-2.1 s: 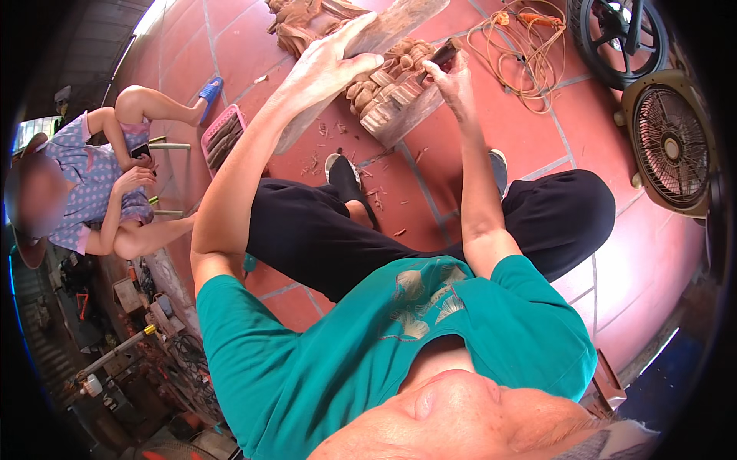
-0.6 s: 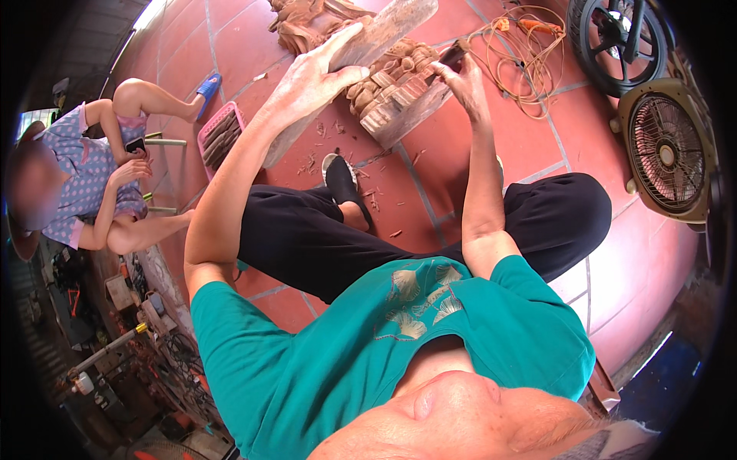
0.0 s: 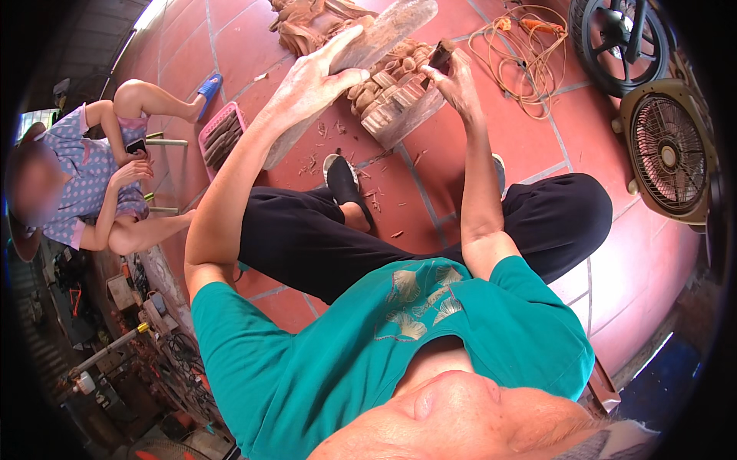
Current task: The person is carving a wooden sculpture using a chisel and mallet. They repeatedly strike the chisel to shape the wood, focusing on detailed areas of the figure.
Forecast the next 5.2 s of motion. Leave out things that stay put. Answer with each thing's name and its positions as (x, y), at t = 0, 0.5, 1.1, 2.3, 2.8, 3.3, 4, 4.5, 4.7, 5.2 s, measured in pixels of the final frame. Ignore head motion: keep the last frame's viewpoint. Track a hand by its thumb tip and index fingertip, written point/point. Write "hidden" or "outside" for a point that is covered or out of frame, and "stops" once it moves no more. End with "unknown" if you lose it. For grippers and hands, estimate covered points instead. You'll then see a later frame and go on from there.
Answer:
long flat wooden mallet: (359, 53) (367, 55) (385, 65) (388, 66) (379, 62) (384, 59) (387, 55) (401, 73) (379, 56) (382, 49)
dark-handled chisel: (436, 62) (424, 67) (417, 71) (427, 67) (451, 64) (440, 62) (430, 63) (444, 65) (449, 65) (428, 58)
left hand: (365, 74)/(358, 29) (377, 74)/(369, 24) (394, 86)/(387, 31) (389, 90)/(387, 47) (382, 84)/(378, 41) (389, 80)/(384, 34) (395, 77)/(394, 25) (396, 95)/(399, 52) (388, 75)/(378, 33) (393, 70)/(387, 20)
right hand: (423, 67)/(431, 55) (412, 78)/(420, 57) (407, 82)/(414, 65) (414, 74)/(424, 62) (435, 66)/(442, 63) (426, 66)/(433, 56) (418, 70)/(426, 57) (440, 66)/(448, 61) (435, 66)/(442, 64) (414, 63)/(424, 53)

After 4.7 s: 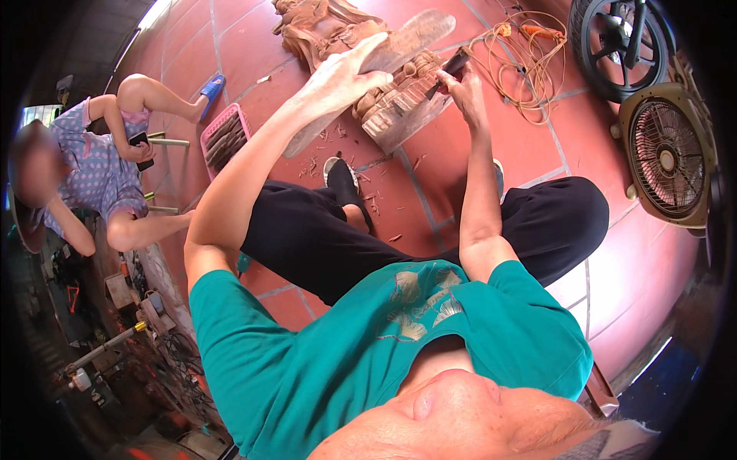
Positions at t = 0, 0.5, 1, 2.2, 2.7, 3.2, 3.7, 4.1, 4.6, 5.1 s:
long flat wooden mallet: (381, 59) (385, 52) (382, 53) (363, 57) (345, 52) (380, 135) (376, 130) (375, 127) (373, 122) (377, 119)
dark-handled chisel: (450, 70) (429, 63) (420, 62) (407, 66) (430, 53) (407, 38) (400, 52) (410, 58) (408, 61) (403, 61)
left hand: (390, 78)/(381, 36) (395, 72)/(390, 23) (391, 74)/(385, 26) (387, 69)/(364, 15) (368, 57)/(337, 20) (396, 140)/(395, 135) (401, 137)/(389, 136) stops
right hand: (437, 70)/(443, 69) (416, 67)/(425, 57) (408, 71)/(416, 58) (400, 79)/(407, 60) (418, 59)/(427, 50) (393, 51)/(405, 38) (399, 70)/(391, 57) (406, 73)/(404, 59) (408, 77)/(395, 56) (401, 76)/(402, 61)

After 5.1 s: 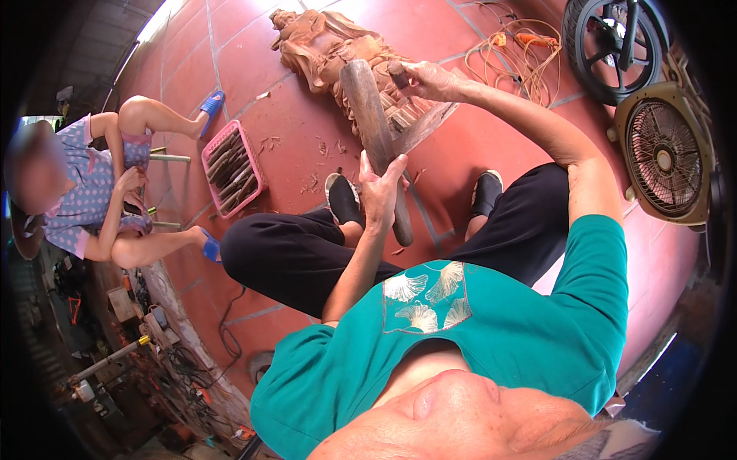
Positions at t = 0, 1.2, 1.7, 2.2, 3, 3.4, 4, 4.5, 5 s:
long flat wooden mallet: (377, 138) (367, 130) (375, 136) (380, 138) (372, 137) (381, 136) (380, 138) (383, 136) (395, 143)
dark-handled chisel: (400, 78) (392, 85) (415, 63) (414, 74) (403, 87) (404, 87) (416, 81) (422, 83) (424, 93)
left hand: (404, 156)/(389, 150) (398, 146)/(377, 140) (401, 152)/(387, 146) (404, 154)/(390, 147) (400, 158)/(376, 146) (405, 160)/(387, 150) (405, 159)/(388, 152) (407, 159)/(389, 147) (415, 164)/(393, 152)
right hand: (398, 93)/(399, 78) (404, 102)/(384, 85) (411, 79)/(412, 68) (410, 89)/(410, 80) (402, 102)/(411, 88) (401, 101)/(412, 88) (415, 95)/(419, 85) (417, 99)/(420, 88) (418, 102)/(418, 94)

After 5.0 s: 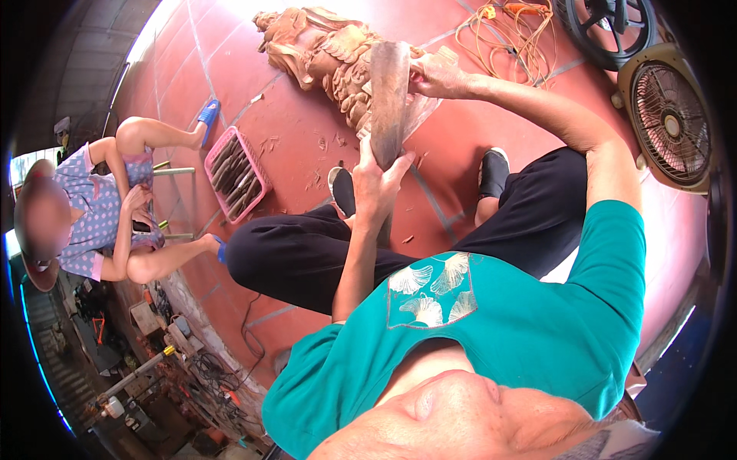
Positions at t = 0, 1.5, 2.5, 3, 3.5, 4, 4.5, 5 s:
long flat wooden mallet: (386, 131) (380, 128) (381, 125) (315, 87) (348, 69) (342, 64) (362, 66) (363, 73)
dark-handled chisel: (412, 75) (412, 55) (412, 56) (404, 57) (403, 59) (415, 55) (402, 63) (414, 59)
left hand: (408, 150)/(385, 140) (404, 148)/(388, 140) (405, 145)/(385, 129) (332, 106)/(322, 98) (364, 87)/(343, 76) (356, 82)/(332, 59) (380, 83)/(353, 60) (381, 92)/(358, 68)
right hand: (407, 85)/(406, 76) (405, 70)/(402, 62) (408, 70)/(400, 62) (403, 73)/(399, 63) (399, 76)/(396, 66) (408, 68)/(404, 62) stops

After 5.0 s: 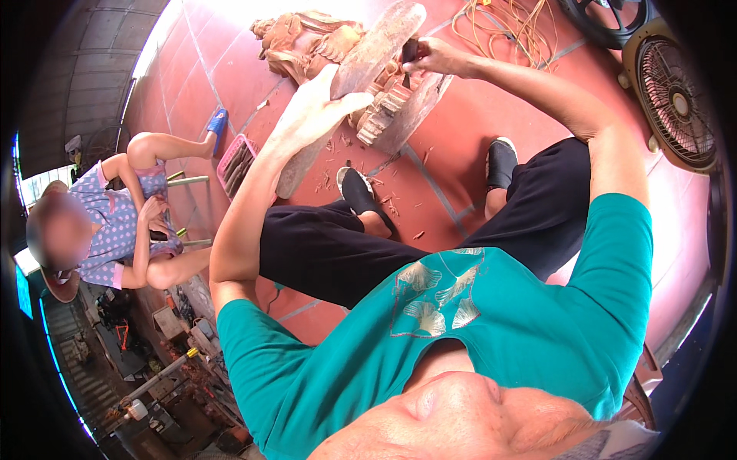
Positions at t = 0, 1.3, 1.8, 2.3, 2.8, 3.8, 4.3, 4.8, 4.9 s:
long flat wooden mallet: (352, 77) (363, 84) (339, 71) (348, 73) (343, 74) (347, 80) (337, 73) (344, 73) (344, 65)
left hand: (370, 95)/(348, 72) (374, 106)/(345, 75) (361, 90)/(316, 62) (368, 92)/(337, 64) (363, 90)/(339, 71) (362, 98)/(331, 78) (357, 89)/(320, 59) (364, 88)/(327, 66) (368, 81)/(335, 61)
right hand: (402, 69)/(398, 63) (407, 72)/(401, 62) (408, 68)/(406, 62) (400, 75)/(401, 63) (411, 61)/(412, 57) (401, 64)/(403, 57) (393, 65)/(394, 63) stops

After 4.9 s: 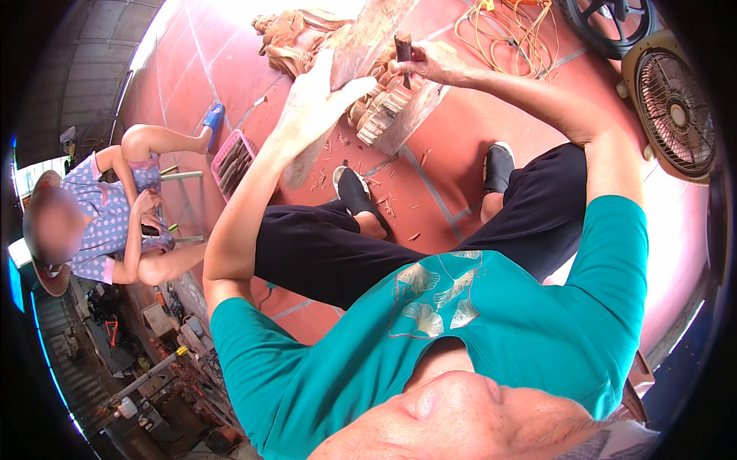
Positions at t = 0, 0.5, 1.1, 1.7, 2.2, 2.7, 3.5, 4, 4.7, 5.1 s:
long flat wooden mallet: (349, 63) (340, 74) (341, 62) (334, 77) (324, 74) (357, 114) (350, 116) (351, 116) (353, 118) (372, 117)
dark-handled chisel: (404, 53) (413, 50) (403, 52) (413, 50) (393, 57) (388, 63) (399, 54) (395, 61) (389, 68) (393, 67)
left hand: (374, 80)/(339, 59) (359, 91)/(336, 71) (370, 82)/(333, 62) (352, 95)/(326, 78) (344, 87)/(321, 71) (374, 127)/(359, 124) (370, 124)/(366, 123) (373, 128)/(366, 124) (378, 127)/(360, 122) (391, 129)/(373, 126)
right hand: (393, 68)/(394, 61) (404, 59)/(407, 59) (392, 64)/(398, 60) (401, 54)/(406, 56) (386, 72)/(394, 60) (382, 77)/(384, 61) (392, 71)/(401, 62) (393, 77)/(406, 66) stops

